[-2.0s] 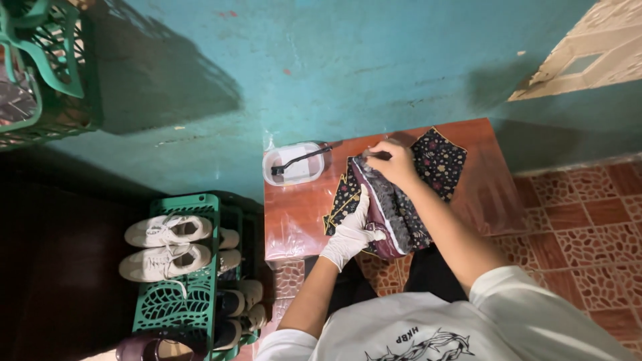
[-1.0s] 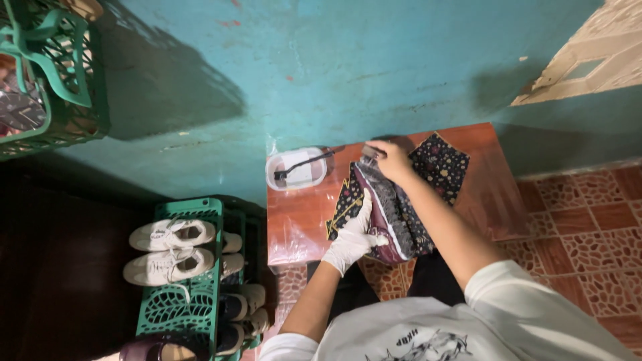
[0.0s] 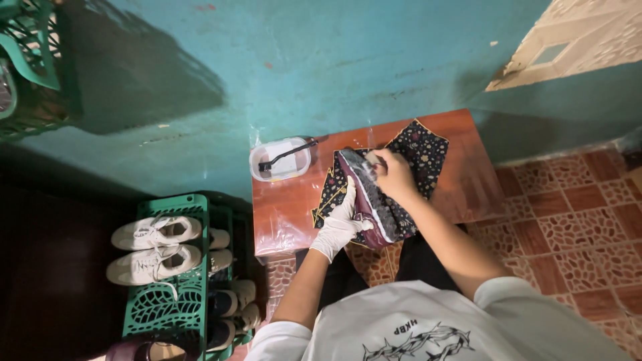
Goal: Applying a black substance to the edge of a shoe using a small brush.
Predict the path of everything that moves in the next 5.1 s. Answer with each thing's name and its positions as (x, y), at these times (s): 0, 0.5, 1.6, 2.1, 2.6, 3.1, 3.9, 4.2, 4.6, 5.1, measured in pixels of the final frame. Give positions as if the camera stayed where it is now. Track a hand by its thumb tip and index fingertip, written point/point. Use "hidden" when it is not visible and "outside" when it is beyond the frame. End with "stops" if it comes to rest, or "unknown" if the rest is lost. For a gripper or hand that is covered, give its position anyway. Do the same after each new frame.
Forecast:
small wooden shoe brush: (377, 163) (377, 171) (379, 173) (379, 183) (380, 180) (389, 178) (380, 184) (389, 183) stops
right hand: (377, 167)/(374, 153) (375, 176)/(372, 165) (374, 181)/(374, 160) (378, 190)/(376, 169) (379, 187)/(376, 167) (390, 185)/(389, 167) (378, 192)/(374, 175) (388, 189)/(386, 173) (383, 187)/(380, 172) (387, 187)/(387, 173)

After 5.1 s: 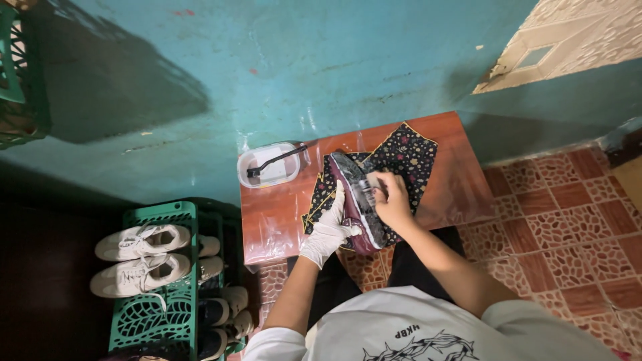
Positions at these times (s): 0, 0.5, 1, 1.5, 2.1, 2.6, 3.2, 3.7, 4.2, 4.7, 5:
small wooden shoe brush: (376, 185) (378, 186) (370, 190) (375, 195) (375, 206) (376, 199) (368, 185) (363, 166) (348, 154) (333, 150) (353, 155)
right hand: (377, 190)/(376, 176) (378, 192)/(377, 177) (372, 199)/(367, 181) (381, 205)/(370, 188) (380, 210)/(365, 196) (382, 209)/(370, 191) (370, 193)/(360, 177) (363, 172)/(354, 154) (349, 158)/(342, 143) (335, 154)/(321, 144) (358, 163)/(345, 150)

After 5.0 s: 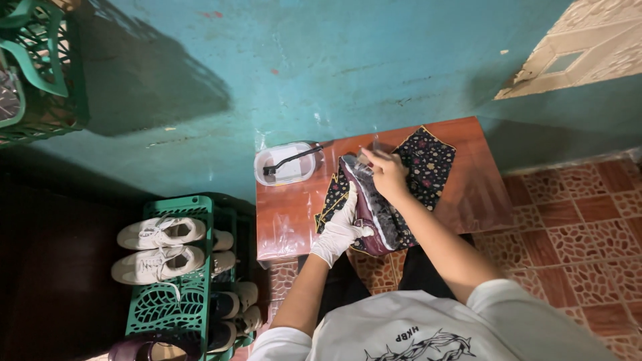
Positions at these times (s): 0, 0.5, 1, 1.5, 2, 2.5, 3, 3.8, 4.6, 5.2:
small wooden shoe brush: (369, 158) (374, 165) (377, 175) (376, 183) (389, 216) (396, 212) (382, 226) (386, 195) stops
right hand: (374, 167)/(362, 153) (379, 172)/(370, 158) (379, 181)/(372, 167) (379, 189)/(370, 176) (395, 217)/(382, 212) (401, 219)/(394, 204) (385, 234)/(380, 222) (386, 201)/(383, 188) (382, 200)/(375, 186) (385, 201)/(383, 186)

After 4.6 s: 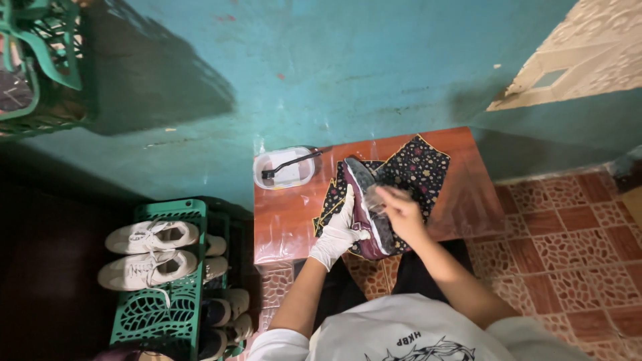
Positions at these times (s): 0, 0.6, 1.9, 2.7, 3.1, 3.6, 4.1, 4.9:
small wooden shoe brush: (380, 196) (384, 197) (377, 201) (366, 169) (370, 159) (369, 155) (364, 153) (364, 158)
right hand: (381, 205)/(375, 191) (384, 206)/(382, 191) (377, 208)/(373, 196) (363, 180)/(361, 164) (371, 169)/(365, 155) (368, 160)/(365, 149) (353, 161)/(352, 151) (355, 164)/(353, 155)

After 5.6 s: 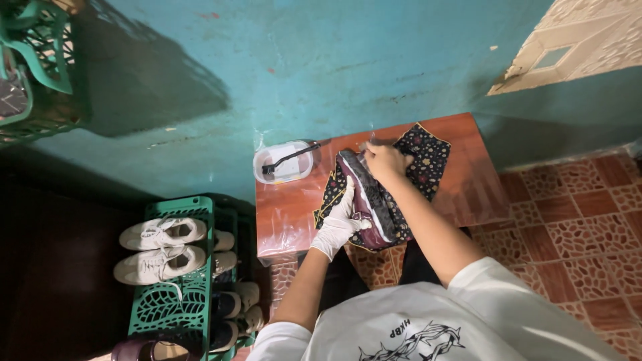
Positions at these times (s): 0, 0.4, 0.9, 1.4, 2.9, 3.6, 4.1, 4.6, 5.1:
small wooden shoe brush: (372, 153) (360, 153) (366, 156) (383, 163) (378, 177) (382, 175) (380, 177) (385, 185) (392, 190)
right hand: (366, 151)/(362, 147) (354, 157)/(351, 149) (359, 159)/(356, 157) (378, 165)/(382, 157) (361, 188)/(366, 173) (375, 179)/(379, 169) (374, 184)/(379, 174) (376, 191)/(379, 180) (388, 193)/(390, 185)

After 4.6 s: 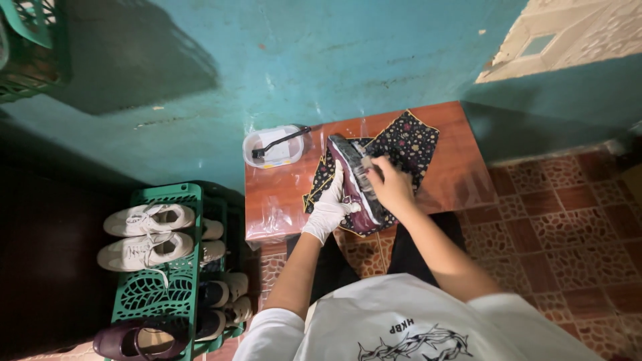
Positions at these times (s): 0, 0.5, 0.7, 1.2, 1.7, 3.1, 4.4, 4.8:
small wooden shoe brush: (373, 167) (380, 173) (378, 179) (379, 180) (388, 184) (388, 185) (383, 187) (381, 175)
right hand: (364, 173)/(367, 163) (376, 176)/(379, 169) (372, 183)/(375, 174) (372, 185)/(373, 177) (382, 187)/(384, 180) (382, 189)/(384, 180) (376, 192)/(378, 182) (372, 181)/(371, 172)

